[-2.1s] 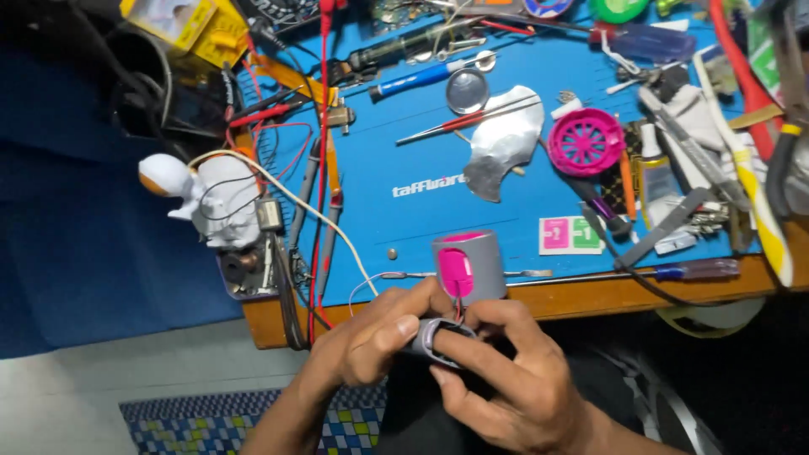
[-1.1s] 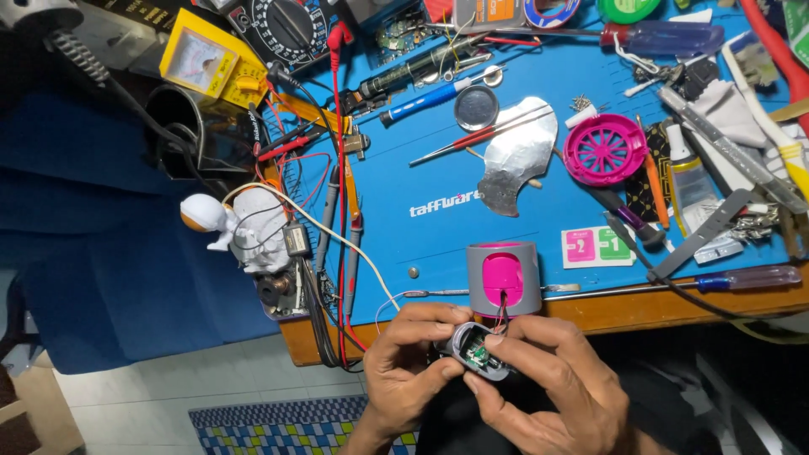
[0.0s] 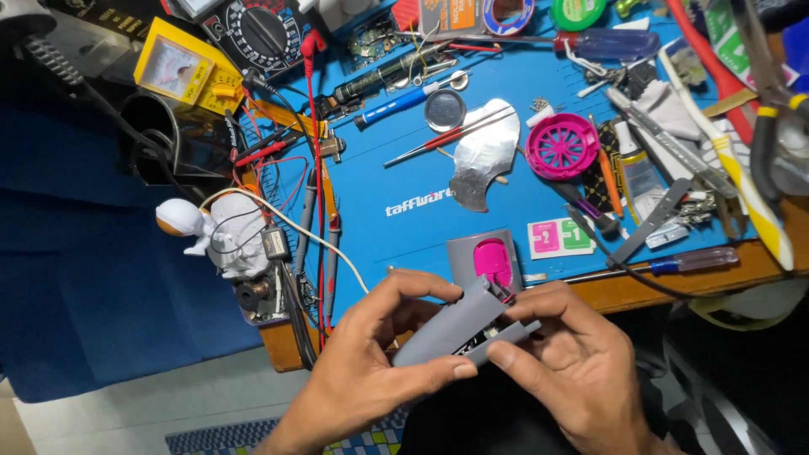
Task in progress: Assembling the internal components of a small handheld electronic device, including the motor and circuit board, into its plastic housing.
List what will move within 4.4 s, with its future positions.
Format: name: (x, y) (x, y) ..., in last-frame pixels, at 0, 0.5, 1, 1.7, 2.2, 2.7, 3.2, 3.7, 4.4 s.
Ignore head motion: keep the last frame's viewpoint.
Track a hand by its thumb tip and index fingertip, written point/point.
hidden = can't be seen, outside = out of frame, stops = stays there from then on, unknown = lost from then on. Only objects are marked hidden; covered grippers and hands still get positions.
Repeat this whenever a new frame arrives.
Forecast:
gray plastic fan handle housing with circuit board: (458, 332) (523, 309) (488, 276) (410, 257) (377, 284) (366, 305) (387, 321) (379, 330) (369, 309)
gray and pink cylindrical fan head: (484, 262) (519, 249) (524, 281) (545, 221) (511, 213) (460, 258) (467, 262) (461, 249) (448, 256)
left hand: (470, 367)/(456, 299) (528, 348)/(556, 263) (501, 305)/(526, 219) (418, 278)/(446, 209) (378, 313)/(397, 227) (378, 344)/(379, 265) (380, 342)/(383, 306) (367, 347)/(370, 314) (384, 344)/(372, 289)
right hand: (496, 350)/(509, 320) (614, 276)/(559, 253) (557, 312)/(565, 246) (536, 284)/(514, 192) (516, 286)/(464, 200) (454, 304)/(434, 225) (457, 365)/(466, 243) (464, 233)/(432, 221) (523, 260)/(497, 260)

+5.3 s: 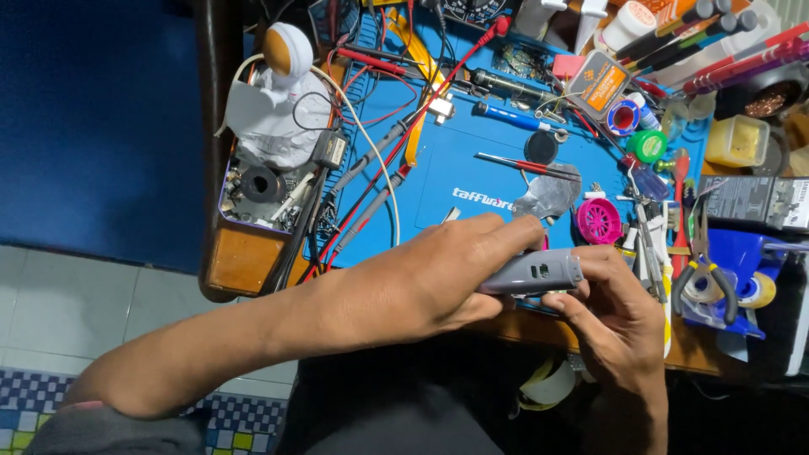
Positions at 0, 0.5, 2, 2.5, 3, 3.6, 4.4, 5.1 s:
gray plastic fan handle housing with circuit board: (528, 273) (535, 272) (536, 266) (528, 276) (512, 284) (516, 289) (516, 270) (516, 270)
gray and pink cylindrical fan head: (538, 241) hidden hidden (537, 247) (547, 252) (576, 265) (592, 275) (580, 276)
left hand: (498, 310)/(533, 260) (502, 315)/(525, 262) (517, 311)/(532, 259) (524, 323)/(531, 264) (511, 319)/(507, 271) (538, 323)/(514, 276) (557, 314)/(518, 260) (541, 313)/(515, 265)
right hand: (549, 299)/(557, 266) (547, 302)/(556, 270) (541, 328)/(564, 269) (537, 314)/(552, 282) (525, 320)/(541, 286) (524, 332)/(538, 296) (558, 306)/(559, 287) (532, 312)/(552, 287)

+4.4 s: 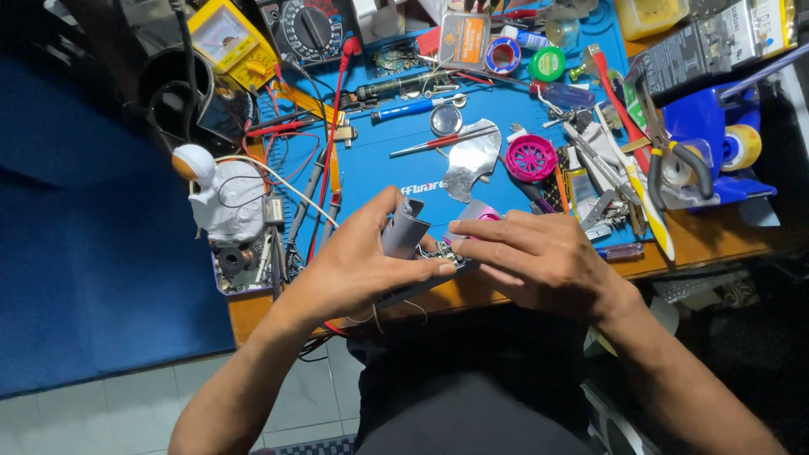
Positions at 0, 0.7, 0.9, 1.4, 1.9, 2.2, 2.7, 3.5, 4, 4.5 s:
gray plastic fan handle housing with circuit board: (408, 246) (413, 246) (413, 245) (425, 258) (434, 277) (434, 279) (439, 285) (421, 256) (414, 256) (415, 251)
gray and pink cylindrical fan head: (473, 222) (467, 227) (465, 227) (467, 231) (459, 228) stops
left hand: (452, 270)/(404, 238) (443, 274)/(407, 242) (440, 277)/(404, 243) (455, 285)/(409, 246) (456, 300)/(419, 259) (458, 299)/(419, 262) (460, 303)/(428, 267) (451, 284)/(408, 249) (452, 280)/(421, 243) (450, 282)/(424, 243)
right hand: (474, 260)/(456, 244) (461, 274)/(445, 247) (464, 274)/(447, 252) (530, 251)/(515, 248) (475, 278)/(453, 250) (470, 286)/(449, 263) (467, 291)/(456, 278) (502, 226)/(495, 214) (483, 238)/(476, 223) (477, 240)/(460, 235)

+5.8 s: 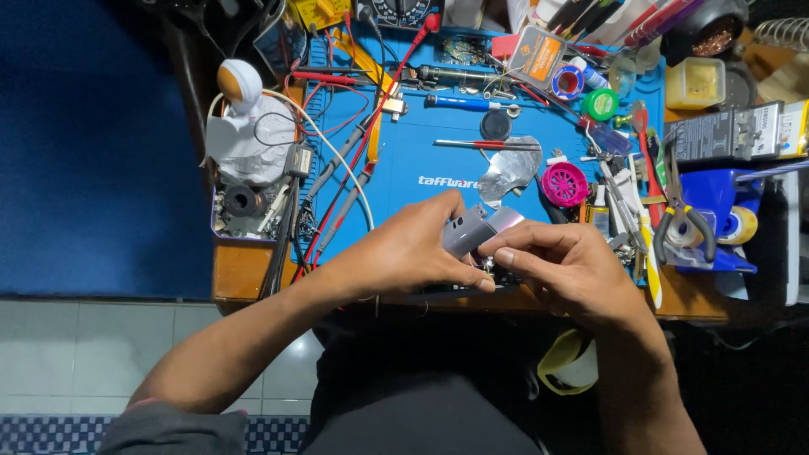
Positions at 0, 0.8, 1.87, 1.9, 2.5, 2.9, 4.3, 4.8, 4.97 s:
gray plastic fan handle housing with circuit board: (465, 244) (465, 245) (478, 249) (479, 249) (472, 250) (476, 249) (483, 251) stops
left hand: (492, 288)/(463, 240) (489, 292)/(460, 241) (497, 298)/(470, 235) (496, 297)/(469, 237) (492, 296)/(460, 241) (491, 296)/(459, 243) (491, 304)/(466, 237) stops
right hand: (503, 256)/(492, 253) (497, 251)/(491, 244) (497, 268)/(490, 262) (498, 268)/(491, 263) (510, 262)/(510, 244) (512, 265)/(501, 247) (502, 271)/(492, 261) stops

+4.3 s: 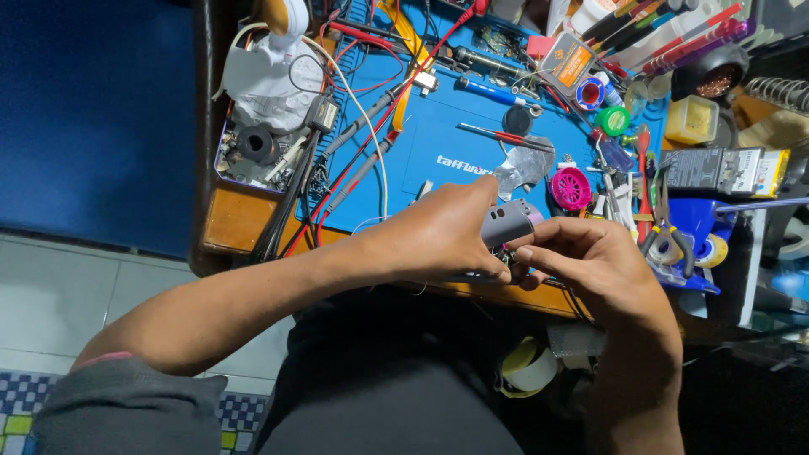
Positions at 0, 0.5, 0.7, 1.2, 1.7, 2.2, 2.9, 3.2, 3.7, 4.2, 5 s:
gray plastic fan handle housing with circuit board: (504, 234) (503, 235) (503, 235) (509, 236) (491, 231) (471, 232) (474, 232) (477, 231) (480, 231) (476, 232) (485, 250)
left hand: (509, 284)/(489, 218) (509, 286)/(491, 216) (509, 287)/(490, 217) (502, 280)/(493, 218) (504, 279)/(479, 221) (505, 264)/(471, 225) (509, 267)/(480, 227) (513, 267)/(483, 227) (516, 267)/(486, 227) (508, 263)/(483, 224) (508, 283)/(475, 237)
right hand: (520, 255)/(510, 245) (521, 257)/(513, 247) (520, 258)/(509, 248) (523, 264)/(520, 256) (519, 258)/(503, 247) (520, 245)/(503, 234) (518, 248)/(506, 238) (519, 245)/(509, 235) (522, 242)/(512, 239) (521, 243)/(514, 239) (524, 320)/(554, 258)

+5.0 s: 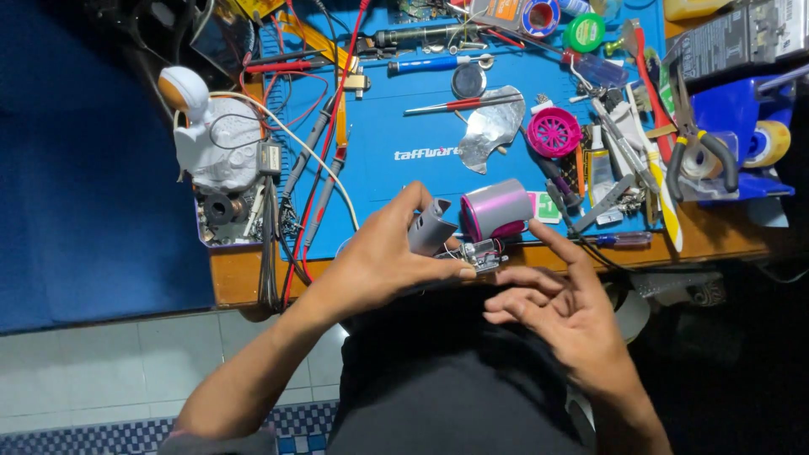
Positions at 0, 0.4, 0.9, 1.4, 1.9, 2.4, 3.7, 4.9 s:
gray plastic fan handle housing with circuit board: (442, 243) (455, 256) (458, 261) (457, 252) (461, 261) (456, 260) (489, 258) (489, 252)
gray and pink cylindrical fan head: (496, 210) (496, 210) (496, 210) (496, 210) (495, 230) (492, 233) (503, 207) (497, 191)
left hand: (474, 271)/(431, 231) (476, 280)/(444, 245) (473, 291)/(457, 245) (478, 289)/(457, 241) (470, 293)/(452, 250) (462, 284)/(451, 248) (507, 281)/(479, 232) (488, 279)/(491, 242)
right hand: (510, 302)/(534, 223) (492, 282)/(496, 238) (483, 286)/(488, 235) (484, 273)/(484, 235) (476, 277)/(497, 233) (484, 261)/(486, 233) (507, 279)/(498, 257) (516, 257)/(513, 248)

